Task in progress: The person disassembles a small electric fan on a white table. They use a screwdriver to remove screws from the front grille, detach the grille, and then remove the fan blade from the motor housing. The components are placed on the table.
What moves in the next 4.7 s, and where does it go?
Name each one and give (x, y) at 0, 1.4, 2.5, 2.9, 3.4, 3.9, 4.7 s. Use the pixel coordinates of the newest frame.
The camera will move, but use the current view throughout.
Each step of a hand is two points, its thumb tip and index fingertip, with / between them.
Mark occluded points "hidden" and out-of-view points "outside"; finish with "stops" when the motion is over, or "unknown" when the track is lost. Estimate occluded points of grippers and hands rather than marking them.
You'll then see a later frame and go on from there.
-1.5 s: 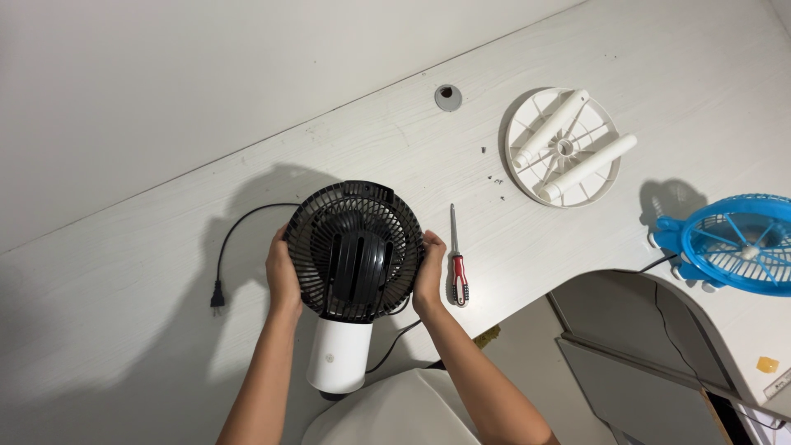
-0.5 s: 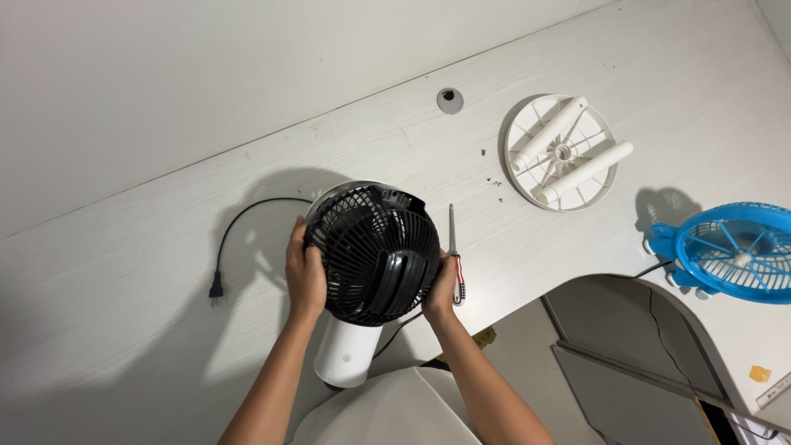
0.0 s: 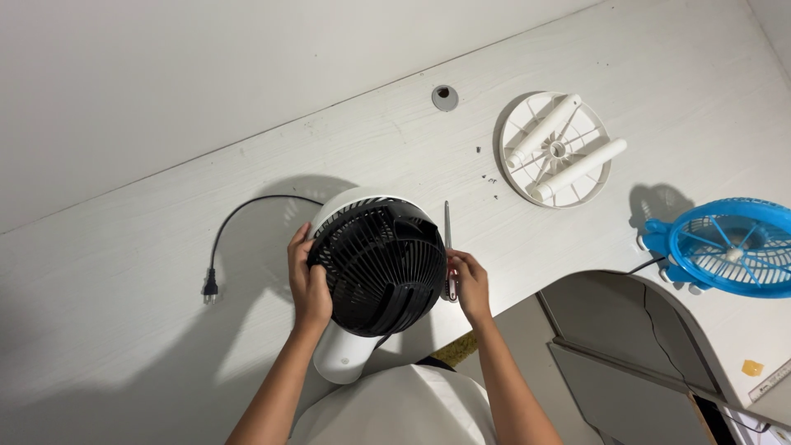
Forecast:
black fan body with white stem: (372, 279) (361, 270) (365, 256) (359, 253) (362, 256) (368, 259) (376, 260)
white-rimmed front grille with black spiral: (352, 198) (350, 187) (344, 175) (343, 169) (344, 173) (345, 179) (346, 182)
red-handled screwdriver: (450, 261) (476, 314) (486, 290) (485, 274) (470, 269) stops
left hand: (317, 264)/(323, 243) (300, 255)/(306, 233) (305, 229)/(313, 216) (298, 226)/(306, 208) (303, 225)/(312, 213) (312, 244)/(317, 228) (327, 256)/(325, 236)
right hand: (459, 259)/(450, 253) (490, 316)/(461, 328) (496, 287)/(476, 302) (488, 294)/(493, 271) (474, 282)/(479, 270) (488, 261)/(474, 269) (476, 281)/(484, 270)

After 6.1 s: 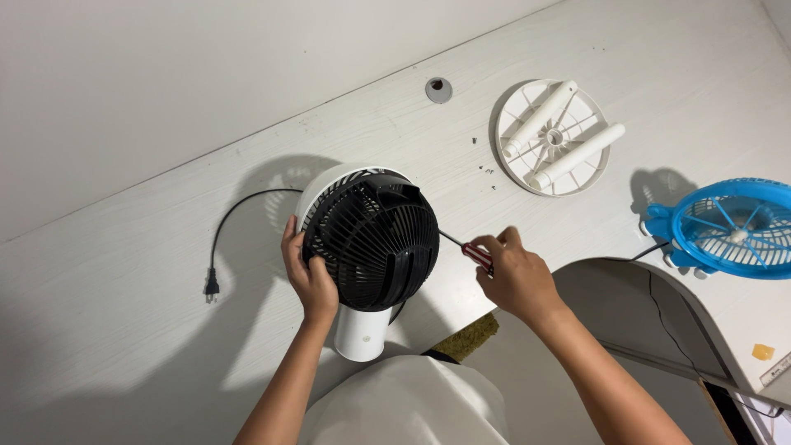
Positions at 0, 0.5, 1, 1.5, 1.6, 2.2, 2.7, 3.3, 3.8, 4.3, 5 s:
black fan body with white stem: (368, 256) (370, 255) (367, 258) (364, 257) (364, 258) (357, 265) (314, 298) (269, 337) (284, 296) (273, 289) (263, 299)
white-rimmed front grille with black spiral: (339, 176) (339, 176) (286, 224) stops
red-handled screwdriver: (471, 251) (474, 252) (510, 247) (470, 242) stops
left hand: (316, 255)/(313, 231) (314, 254)/(313, 231) (308, 250)/(309, 234) (298, 257)/(303, 241) (297, 260)/(303, 243) (286, 275)/(287, 251) (244, 300)/(257, 281) (254, 330)/(273, 316) (257, 290)/(276, 280) (234, 290)/(256, 271) (219, 275)/(239, 256)
right hand: (483, 266)/(480, 241) (489, 269)/(480, 246) (523, 277)/(527, 252) (463, 262)/(478, 251) (460, 257)/(477, 245) (423, 259)/(424, 238) (356, 334)/(388, 257) (317, 399)/(306, 338) (330, 352)/(299, 349) (319, 352)/(288, 348) (323, 364)/(306, 350)

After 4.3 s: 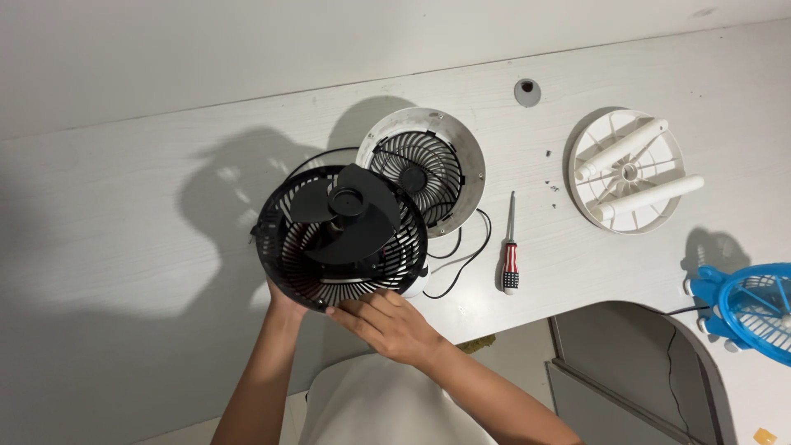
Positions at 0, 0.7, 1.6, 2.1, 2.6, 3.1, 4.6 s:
black fan body with white stem: (345, 241) (326, 248) (330, 229) (322, 193) (316, 177) (327, 183) (327, 183)
white-rimmed front grille with black spiral: (419, 173) (419, 173) (419, 173) (419, 173) (419, 173) (419, 173) (528, 128)
left hand: (278, 232)/(303, 220) (267, 213)/(288, 201) (252, 203)/(270, 196) (226, 191)/(240, 182) (265, 207)/(238, 192) (332, 263)/(305, 239) (387, 141)/(367, 133)
right hand: (356, 317)/(332, 303) (351, 330)/(342, 311) (395, 284)/(412, 236) (377, 258)/(400, 214) (376, 245)/(390, 203) (494, 267)/(514, 250) (471, 186)/(468, 177)

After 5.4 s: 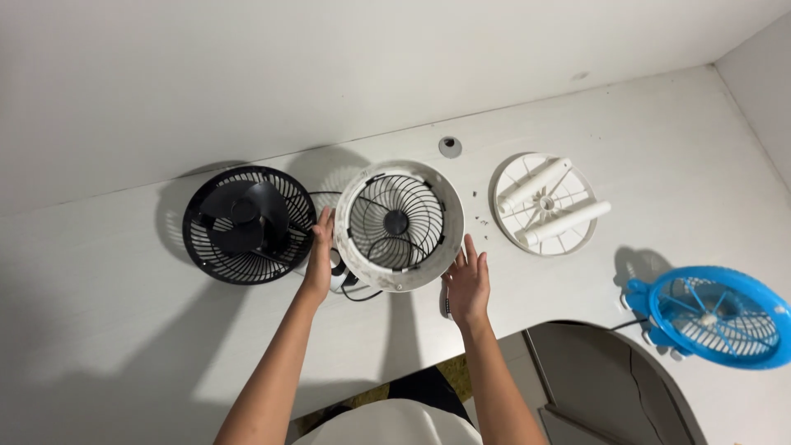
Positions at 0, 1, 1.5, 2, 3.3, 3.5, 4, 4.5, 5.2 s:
black fan body with white stem: (256, 229) (256, 229) (256, 229) (256, 229) (256, 229) (256, 229) (260, 252) (254, 255) (267, 252)
white-rimmed front grille with black spiral: (398, 225) (527, 198) (563, 211) (560, 208) stops
red-handled screwdriver: (446, 300) (446, 300) (446, 300) (446, 300) (385, 284) (447, 273) (474, 271) (472, 270) (432, 284)
left hand: (313, 228)/(326, 206) (473, 221)/(457, 184) (529, 227)/(512, 191) (512, 234)/(496, 199) (353, 279)/(352, 245) (381, 292)/(383, 269) (328, 294)/(318, 272) (314, 295)/(301, 275) (253, 300)/(274, 288)
right hand: (484, 252)/(466, 234) (536, 249)/(565, 228) (574, 260)/(595, 248) (566, 268)/(590, 266) (387, 275)/(376, 271) (437, 273)/(437, 278) (472, 280)/(481, 268) (467, 282)/(484, 269) (427, 294)/(433, 287)

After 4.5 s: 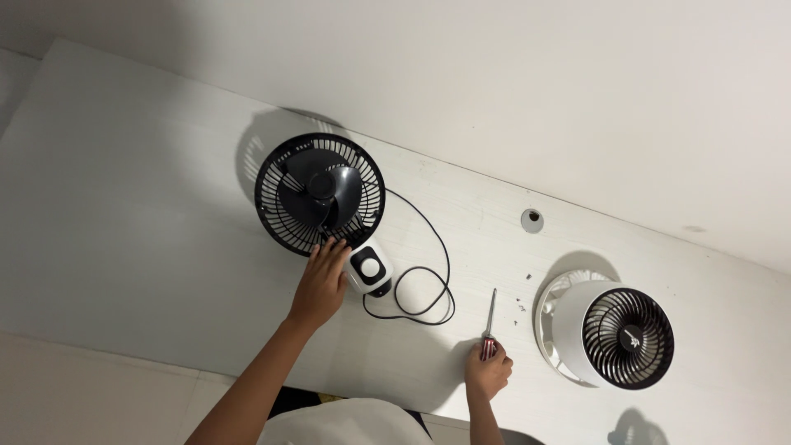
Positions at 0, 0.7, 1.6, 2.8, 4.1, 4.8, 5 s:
black fan body with white stem: (326, 205) (336, 208) (365, 220) (433, 257) (429, 250) stops
red-handled screwdriver: (488, 337) (450, 327) (403, 309) (425, 336) (424, 328) (411, 319) (414, 315)
left hand: (346, 270)/(347, 245) (292, 239)/(316, 240) (324, 268)/(317, 221) (408, 295)/(417, 253) (397, 293)/(434, 249) (397, 292)/(435, 254) (397, 286)/(431, 251)
right hand: (476, 344)/(498, 343) (437, 332)/(445, 329) (396, 316)/(396, 315) (431, 349)/(417, 332) (429, 338)/(416, 319) (406, 306)/(407, 318) (418, 323)/(406, 303)

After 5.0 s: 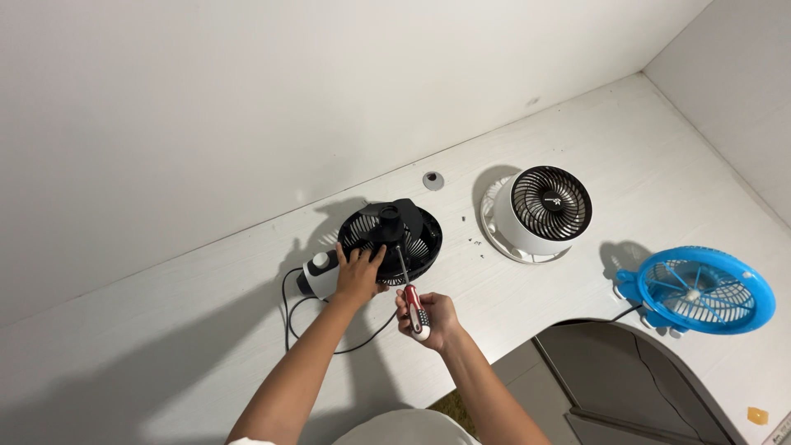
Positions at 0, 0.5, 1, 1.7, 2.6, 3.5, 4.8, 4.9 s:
left hand: (386, 291)/(385, 246) (395, 277)/(400, 282) (409, 274)/(406, 282) (412, 270)/(410, 281) (413, 267)/(416, 273) stops
right hand: (419, 297)/(399, 292) (415, 287)/(400, 290) (401, 292)/(405, 293) (405, 292)/(407, 303) (413, 299)/(415, 307) (416, 301)/(431, 303) (426, 305)/(416, 308) (421, 309)/(424, 302)

